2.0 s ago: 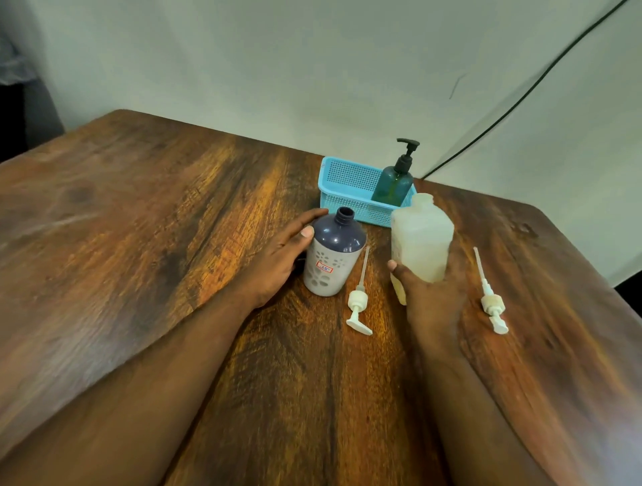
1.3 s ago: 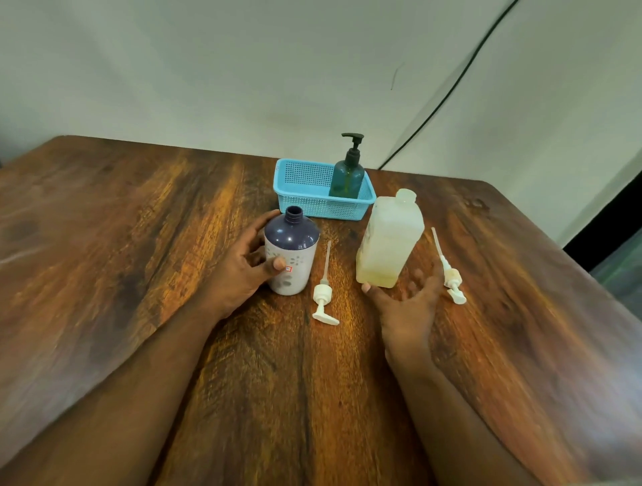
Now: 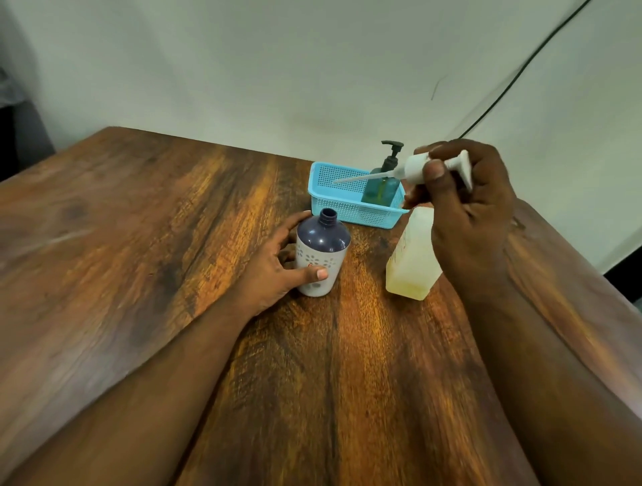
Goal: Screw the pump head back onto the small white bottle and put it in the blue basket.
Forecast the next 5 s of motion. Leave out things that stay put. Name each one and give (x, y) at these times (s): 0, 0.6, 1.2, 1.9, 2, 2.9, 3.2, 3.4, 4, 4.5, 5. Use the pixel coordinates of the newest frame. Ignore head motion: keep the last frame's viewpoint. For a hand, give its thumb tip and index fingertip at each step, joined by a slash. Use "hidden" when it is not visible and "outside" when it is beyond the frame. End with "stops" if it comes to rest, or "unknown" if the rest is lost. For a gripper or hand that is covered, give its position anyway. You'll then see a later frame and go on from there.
small white bottle with navy top: (322, 255) (322, 255) (322, 255) (319, 256) (318, 257) (320, 256) (319, 257) (321, 256) (317, 258) (323, 256) (341, 158)
white pump head: (416, 168) (390, 181) (330, 210) (329, 212) (329, 212) (329, 213) (330, 212) (330, 210) (330, 213) (332, 211) (355, 113)
left hand: (323, 275)/(310, 215) (323, 276)/(311, 214) (324, 275)/(312, 213) (323, 276)/(311, 213) (324, 276)/(312, 214) (325, 276)/(314, 213) (321, 279)/(312, 216) (316, 280)/(318, 232) (329, 279)/(316, 227) (334, 275)/(316, 225) (307, 264)/(293, 224)
right hand: (435, 157)/(437, 152) (395, 167)/(392, 170) (324, 206)/(323, 203) (312, 228)/(344, 205) (310, 230)/(343, 198) (331, 217)/(323, 203) (318, 225)/(326, 208) (318, 222)/(312, 194) (316, 219)/(318, 205) (320, 224)/(319, 212) (344, 124)/(354, 133)

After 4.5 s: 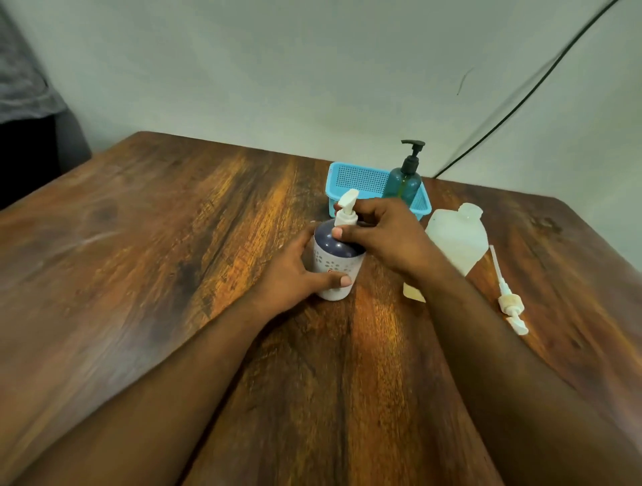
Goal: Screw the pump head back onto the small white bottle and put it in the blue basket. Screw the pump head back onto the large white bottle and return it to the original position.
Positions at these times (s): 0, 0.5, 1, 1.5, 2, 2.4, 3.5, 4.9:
large translucent white bottle: (453, 246) (453, 246) (453, 246) (453, 246) (459, 258) (466, 262) (382, 239) (380, 241)
small white bottle with navy top: (337, 261) (357, 160) (353, 177) (358, 180) stops
white pump head: (346, 215) (371, 114) (364, 141) (364, 153) stops
white pump head with cream collar: (510, 303) (510, 303) (510, 303) (510, 303) (510, 303) (510, 300) (515, 141) (393, 182)
left hand: (348, 280)/(331, 228) (323, 267)/(309, 226) (322, 263)/(309, 222) (324, 266)/(309, 225) (446, 300)/(433, 229) (455, 296)/(429, 240) (384, 269)/(365, 220) (382, 272)/(366, 222)
right hand: (334, 228)/(333, 216) (360, 126)/(371, 135) (351, 146)/(363, 150) (371, 159)/(381, 151) (527, 220)/(514, 209) (497, 301)/(507, 276) (562, 124)/(524, 123) (391, 185)/(388, 177)

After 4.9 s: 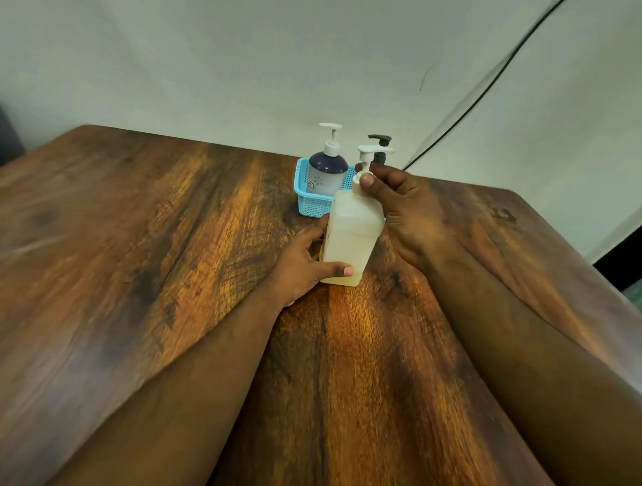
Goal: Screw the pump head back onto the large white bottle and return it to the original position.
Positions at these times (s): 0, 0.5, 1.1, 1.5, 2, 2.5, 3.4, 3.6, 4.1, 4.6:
white pump head with cream collar: (363, 176) (367, 183) (366, 182) (367, 186) (366, 187) (366, 184) (361, 185) (361, 186) (370, 194) (389, 193)
left hand: (354, 267)/(336, 218) (349, 269)/(336, 220) (350, 266)/(334, 219) (352, 268)/(335, 220) (351, 269)/(335, 219) (352, 269)/(337, 223) (346, 270)/(338, 228) (344, 273)/(343, 234) (355, 274)/(341, 223) (366, 297)/(360, 232)
right hand: (361, 179)/(357, 170) (375, 172)/(360, 166) (362, 190)/(362, 176) (353, 196)/(365, 178) (392, 201)/(386, 188) (344, 194)/(364, 183) (362, 202)/(356, 181) (357, 203)/(355, 176) (359, 204)/(359, 183) (356, 251)/(381, 195)

